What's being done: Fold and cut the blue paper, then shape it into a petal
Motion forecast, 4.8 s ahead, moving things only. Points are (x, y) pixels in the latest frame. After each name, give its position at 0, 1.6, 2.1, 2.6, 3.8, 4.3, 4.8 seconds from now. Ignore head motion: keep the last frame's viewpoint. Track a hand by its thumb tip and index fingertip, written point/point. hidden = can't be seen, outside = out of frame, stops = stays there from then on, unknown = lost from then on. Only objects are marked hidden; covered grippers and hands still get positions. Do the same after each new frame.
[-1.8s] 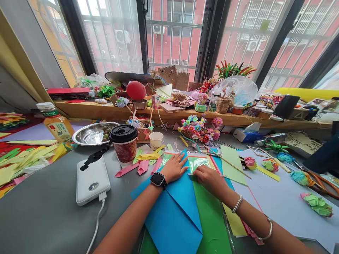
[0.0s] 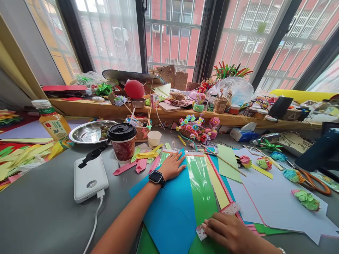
folded blue paper: (169, 205) (169, 205) (169, 210) (169, 207) (167, 196) stops
small patterned ruler: (218, 220) hidden (219, 181) (206, 170) stops
left hand: (186, 167)/(186, 157) (183, 165)/(185, 157) (202, 195)/(197, 173) (202, 197)/(190, 170) unknown

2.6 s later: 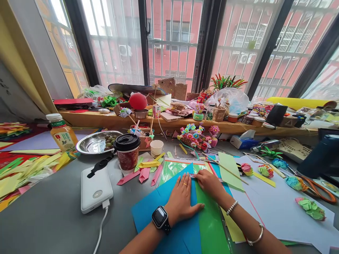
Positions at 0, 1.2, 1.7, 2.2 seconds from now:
folded blue paper: (172, 217) (170, 206) stops

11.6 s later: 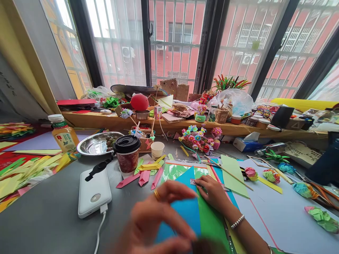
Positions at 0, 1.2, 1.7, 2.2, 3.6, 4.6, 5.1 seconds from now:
small patterned ruler: (209, 185) (210, 185) (210, 185) (209, 185) (211, 198) stops
left hand: (185, 240)/(192, 239) (189, 161)/(195, 152) outside/(269, 244) (220, 203)/(221, 195) (191, 181)/(192, 170) (190, 181)/(191, 167) (189, 183)/(190, 166)
right hand: (198, 186)/(194, 183) (199, 185)/(194, 183) (199, 186)/(193, 183) (199, 185)/(194, 184) (201, 200)/(197, 200) unknown

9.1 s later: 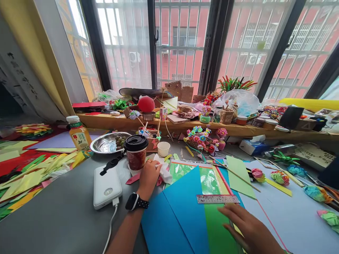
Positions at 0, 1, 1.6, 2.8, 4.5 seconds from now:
small patterned ruler: (218, 199) (212, 171) (208, 172) (228, 226) (231, 242)
left hand: (160, 166)/(161, 164) (195, 183)/(192, 170) (194, 182)/(193, 171) (195, 182)/(193, 171) (191, 179)/(191, 168)
right hand: (223, 219)/(213, 207) (205, 172)/(202, 173) (203, 171)/(201, 174) (231, 239)/(214, 225) (237, 226)/(225, 223)

